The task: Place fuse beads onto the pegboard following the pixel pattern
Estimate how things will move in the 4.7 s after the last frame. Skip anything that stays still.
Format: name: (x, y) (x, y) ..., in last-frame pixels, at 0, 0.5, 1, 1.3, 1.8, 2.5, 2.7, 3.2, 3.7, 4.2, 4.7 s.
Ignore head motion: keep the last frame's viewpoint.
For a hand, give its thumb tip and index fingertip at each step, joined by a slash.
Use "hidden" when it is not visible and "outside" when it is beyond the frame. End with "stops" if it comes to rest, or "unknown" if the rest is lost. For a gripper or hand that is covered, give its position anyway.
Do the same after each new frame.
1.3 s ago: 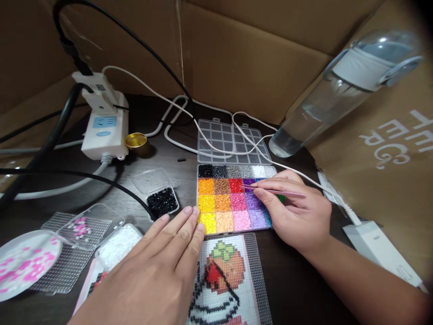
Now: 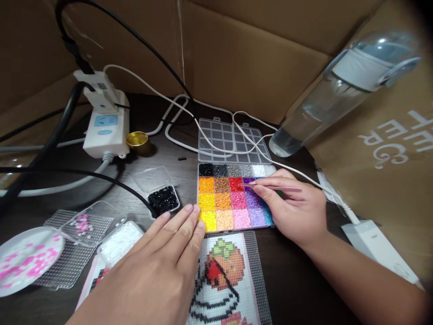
pink metal tweezers: (272, 187) (285, 192) (288, 312) (278, 311) (271, 290) (269, 290) (271, 289) (272, 299) (271, 300) stops
left hand: (189, 267)/(211, 229) (190, 268)/(210, 229) (194, 268)/(210, 224) (199, 270)/(212, 224) (201, 269)/(212, 226) (200, 268)/(211, 225) (205, 268)/(211, 226) (215, 275)/(211, 226) stops
right hand: (257, 184)/(251, 184) (267, 191)/(264, 189) (299, 319)/outside (275, 309)/outside (259, 292)/(248, 300) (255, 291)/(242, 295) (257, 290)/(246, 297) (257, 298)/(246, 301) (254, 301)/(241, 301) stops

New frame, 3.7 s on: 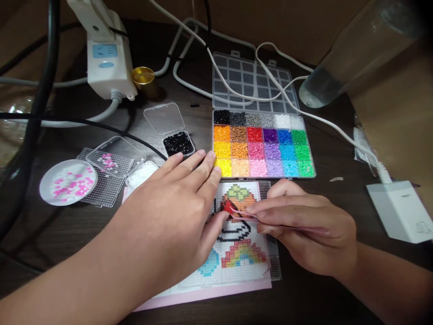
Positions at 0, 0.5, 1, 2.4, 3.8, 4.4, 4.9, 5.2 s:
pink metal tweezers: (281, 224) (279, 224) (279, 225) (307, 209) (292, 134) stops
left hand: (224, 209)/(222, 173) (224, 209)/(221, 171) (225, 208)/(221, 171) (212, 199)/(220, 171) (215, 199)/(221, 170) stops
right hand: (262, 227)/(253, 220) (262, 229)/(252, 219) (262, 228)/(251, 218) (282, 210)/(280, 202) (280, 131)/(272, 133) (278, 132)/(270, 132) (276, 133)/(269, 132) (279, 131)/(272, 130)

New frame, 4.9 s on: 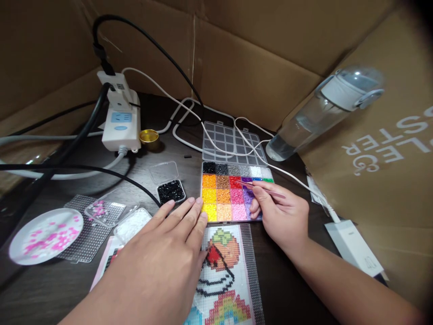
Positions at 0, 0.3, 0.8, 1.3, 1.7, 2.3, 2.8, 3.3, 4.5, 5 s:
pink metal tweezers: (263, 190) (264, 190) (265, 189) (266, 189) (267, 187) (265, 188) (266, 188) (291, 209) (269, 188) (267, 188)
right hand: (253, 187)/(249, 185) (255, 185)/(250, 184) (256, 187)/(251, 185) (258, 186)/(253, 184) (259, 185)/(254, 184) (258, 185)/(253, 185) (257, 184)/(253, 184) (277, 202)/(270, 197) (263, 185)/(257, 186) (259, 184)/(254, 184)

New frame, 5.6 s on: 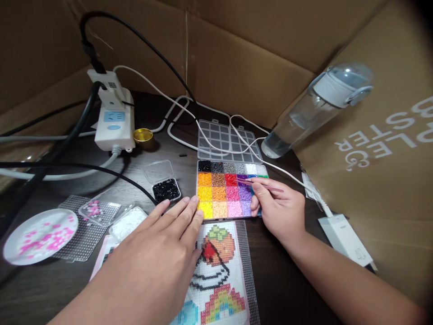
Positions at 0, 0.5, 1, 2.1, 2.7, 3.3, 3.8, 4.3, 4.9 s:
pink metal tweezers: (260, 185) (261, 185) (261, 185) (253, 224) (255, 225) (254, 228) (254, 229) (253, 228) (275, 253)
left hand: (201, 244)/(206, 215) (201, 246)/(206, 216) (200, 245)/(205, 216) (207, 251)/(216, 257) (208, 254)/(213, 264) (209, 257)/(212, 265) (209, 254)/(211, 265) (210, 256)/(214, 268) (199, 244)/(198, 249)
right hand: (253, 182)/(249, 182) (252, 181)/(249, 182) (253, 181)/(249, 181) (255, 220)/(243, 222) (258, 220)/(249, 227) (257, 222)/(250, 229) (258, 224)/(252, 229) (256, 224)/(248, 232) (265, 250)/(258, 252)

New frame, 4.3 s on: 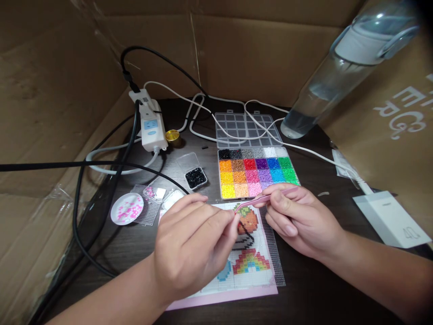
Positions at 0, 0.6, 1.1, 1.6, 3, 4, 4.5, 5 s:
pink metal tweezers: (267, 197) (289, 218) (278, 219) (277, 222) (273, 222) (270, 222) (269, 220) (259, 218)
left hand: (232, 217)/(235, 224) (224, 211)/(224, 216) (218, 208)/(219, 215) (221, 209)/(222, 209) (221, 210)/(220, 212) (221, 212)/(221, 215) (220, 213)/(220, 216) (217, 212)/(219, 218)
right hand: (268, 193)/(262, 200) (281, 216)/(273, 217) (269, 221)/(262, 221) (269, 226)/(260, 225) (265, 225)/(255, 224) (263, 224)/(254, 223) (263, 222)/(254, 220) (253, 217)/(243, 217)

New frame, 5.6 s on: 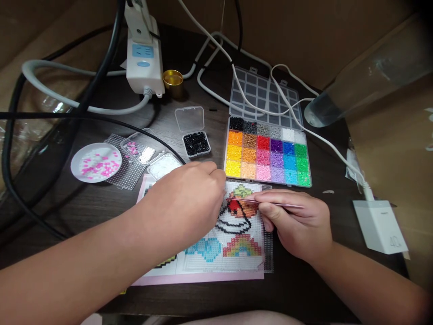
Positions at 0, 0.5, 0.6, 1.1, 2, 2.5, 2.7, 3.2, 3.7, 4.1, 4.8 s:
pink metal tweezers: (269, 202) (291, 211) (289, 210) (287, 211) (285, 212) (285, 211) (285, 211) (288, 210) (300, 186) (300, 195) (298, 203)
left hand: (214, 190)/(214, 195) (213, 189)/(217, 192) (214, 189)/(218, 189) stops
right hand: (259, 202)/(249, 200) (276, 211)/(271, 209) (276, 213)/(271, 210) (273, 212)/(269, 208) (272, 213)/(263, 211) (272, 212)/(265, 209) (272, 212)/(264, 210) (275, 210)/(269, 209) (316, 181)/(307, 179) (300, 197)/(300, 197) (285, 214)/(281, 206)

